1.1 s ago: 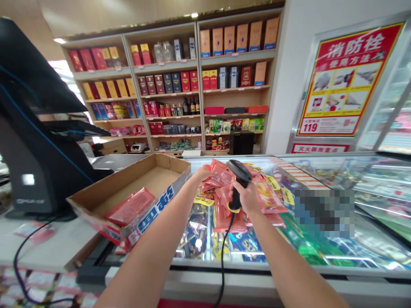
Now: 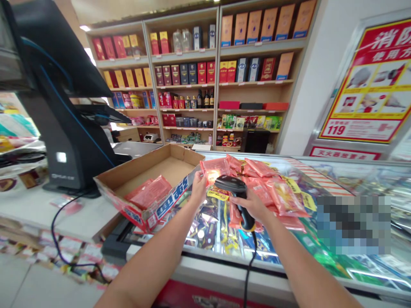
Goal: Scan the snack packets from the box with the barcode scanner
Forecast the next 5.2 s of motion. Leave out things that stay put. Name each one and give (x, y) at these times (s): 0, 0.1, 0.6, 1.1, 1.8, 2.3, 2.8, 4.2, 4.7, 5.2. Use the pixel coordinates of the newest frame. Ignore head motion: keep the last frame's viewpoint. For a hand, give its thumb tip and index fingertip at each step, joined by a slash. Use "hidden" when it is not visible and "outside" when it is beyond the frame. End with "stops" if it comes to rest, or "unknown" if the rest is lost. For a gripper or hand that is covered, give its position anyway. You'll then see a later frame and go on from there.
black barcode scanner: (236, 193) (235, 195) (237, 192) (194, 189) (246, 183) (255, 187) (250, 190) (209, 185) (198, 187) (249, 179)
red snack packet: (215, 168) (215, 168) (210, 165) (150, 179) (142, 184) stops
red snack packet: hidden hidden hidden (218, 183) (224, 178) (229, 179) (217, 176) (175, 169) (152, 188) (152, 188)
left hand: (210, 171)/(206, 173) (210, 171)/(206, 174) (204, 166)/(201, 170) (149, 178)/(136, 167) (231, 185)/(227, 192) (234, 187)/(229, 188) (204, 168)/(202, 170) (161, 163)/(160, 164) (146, 163)/(146, 158) (220, 176)/(216, 184)
right hand: (230, 199)/(235, 204) (229, 200)/(235, 205) (230, 197)/(233, 204) (184, 194)/(189, 198) (237, 187)/(239, 192) (246, 188)/(247, 193) (241, 193)/(244, 197) (200, 189)/(204, 193) (188, 191)/(193, 194) (240, 180)/(243, 187)

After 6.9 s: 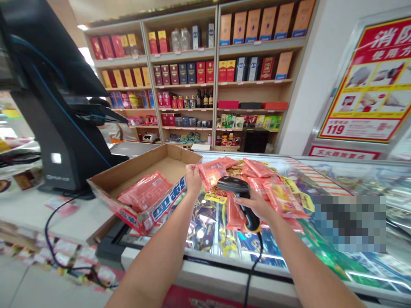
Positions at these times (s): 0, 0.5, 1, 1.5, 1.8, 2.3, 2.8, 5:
black barcode scanner: (239, 194) (239, 192) (196, 185) (188, 188) (238, 178) (256, 180) (254, 181) (180, 183)
red snack packet: (213, 174) (212, 171) (169, 160) (146, 191) stops
red snack packet: hidden hidden (215, 169) (215, 169) (215, 169) (217, 163) (218, 160) (127, 177)
left hand: (195, 167)/(196, 168) (195, 167)/(196, 167) (147, 159)/(148, 159) (126, 164)/(124, 155) (208, 166)/(209, 168) unknown
right hand: (233, 200)/(238, 204) (232, 197)/(237, 203) (187, 191)/(192, 194) (177, 194)/(184, 197) (229, 181)/(232, 187) (247, 180)/(250, 189) (245, 182)/(247, 188) (170, 190)/(177, 193)

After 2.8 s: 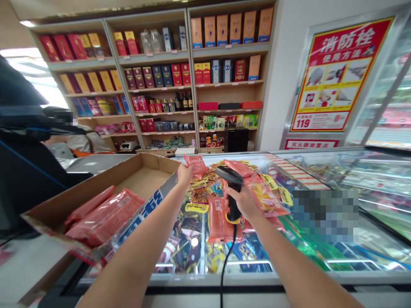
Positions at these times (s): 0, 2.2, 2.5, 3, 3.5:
black barcode scanner: (232, 186) (145, 203) (186, 195) (232, 186) (230, 186)
red snack packet: (196, 166) (82, 202) (75, 208) stops
red snack packet: hidden (174, 187) (189, 179) (200, 173) (198, 172)
left hand: (194, 166)/(189, 167) (71, 200)/(40, 190) (145, 184)/(141, 172) (196, 169)/(191, 172) (199, 178)/(193, 173)
right hand: (224, 187)/(226, 193) (130, 215)/(142, 215) (175, 201)/(182, 205) (224, 189)/(226, 195) (221, 191)/(223, 195)

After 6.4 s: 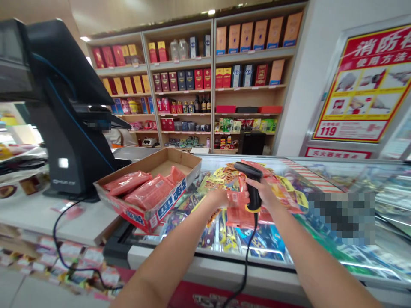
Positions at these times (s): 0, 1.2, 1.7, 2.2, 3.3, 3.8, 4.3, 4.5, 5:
black barcode scanner: (252, 179) (245, 190) (245, 190) (235, 180) (280, 179) (257, 188) (242, 178) (243, 180) (239, 186)
red snack packet: (238, 208) (213, 190) (213, 189) (202, 176) (175, 175) stops
red snack packet: (283, 194) (283, 194) (283, 194) (283, 194) hidden (242, 186) (226, 185) (224, 185) (220, 185)
left hand: (234, 207)/(227, 201) (208, 178)/(208, 181) (209, 178)/(209, 181) (196, 166)/(196, 169) (267, 215)/(260, 186) (232, 203)/(240, 188) (233, 210)/(229, 183) (231, 200)/(228, 183) (224, 200)/(222, 178)
right hand: (245, 180)/(246, 183) (239, 196)/(246, 201) (239, 196)/(244, 199) (229, 185)/(232, 191) (270, 180)/(270, 182) (249, 188)/(251, 189) (235, 177)/(236, 178) (237, 179)/(239, 180) (231, 183)/(232, 185)

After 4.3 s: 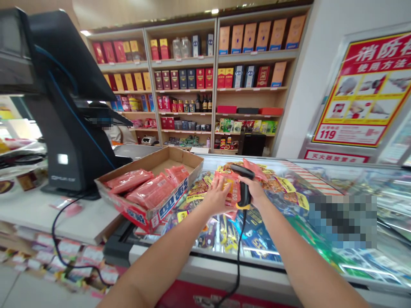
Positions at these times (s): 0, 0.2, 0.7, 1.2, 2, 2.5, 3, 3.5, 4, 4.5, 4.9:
black barcode scanner: (244, 179) (246, 181) (241, 187) (242, 184) (233, 193) (232, 191) (213, 177) (248, 180) (246, 187) (243, 189) (240, 191)
red snack packet: (228, 186) (226, 186) (222, 185) (207, 174) (206, 174) (204, 172) (192, 173) (177, 174) stops
red snack packet: hidden hidden hidden (230, 179) (230, 179) (230, 179) (230, 179) (230, 179) (233, 185) (219, 171) (219, 172)
left hand: (234, 211)/(230, 183) (232, 200)/(230, 184) (225, 201)/(224, 179) (209, 174)/(207, 172) (198, 168)/(206, 173) (195, 167)/(201, 172) unknown
right hand: (238, 178)/(238, 179) (239, 180)/(241, 181) (233, 184)/(234, 185) (236, 184)/(233, 184) (226, 198)/(229, 199) (225, 196)/(229, 198) (206, 181)/(209, 183) (239, 180)/(241, 184) (238, 188)/(242, 192) (235, 191)/(237, 192) (233, 193)/(235, 195)

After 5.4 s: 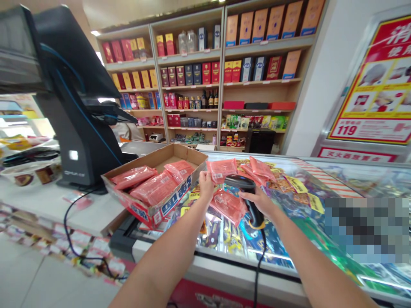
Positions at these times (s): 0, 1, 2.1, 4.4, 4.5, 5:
black barcode scanner: (246, 190) (220, 175) (248, 189) (223, 175) (236, 176) (291, 178)
red snack packet: (222, 169) (175, 165) (183, 169) stops
red snack packet: (229, 205) (229, 205) (233, 201) (170, 163) (163, 165) (163, 165)
left hand: (208, 172)/(210, 175) (167, 163)/(159, 156) (224, 186)/(221, 191) (160, 143)/(156, 143) (174, 146)/(169, 142) (258, 166)/(250, 175)
right hand: (238, 193)/(241, 195) (212, 178)/(214, 180) (241, 189)/(242, 194) (215, 179)/(215, 183) (229, 177)/(229, 182) (281, 176)/(281, 183)

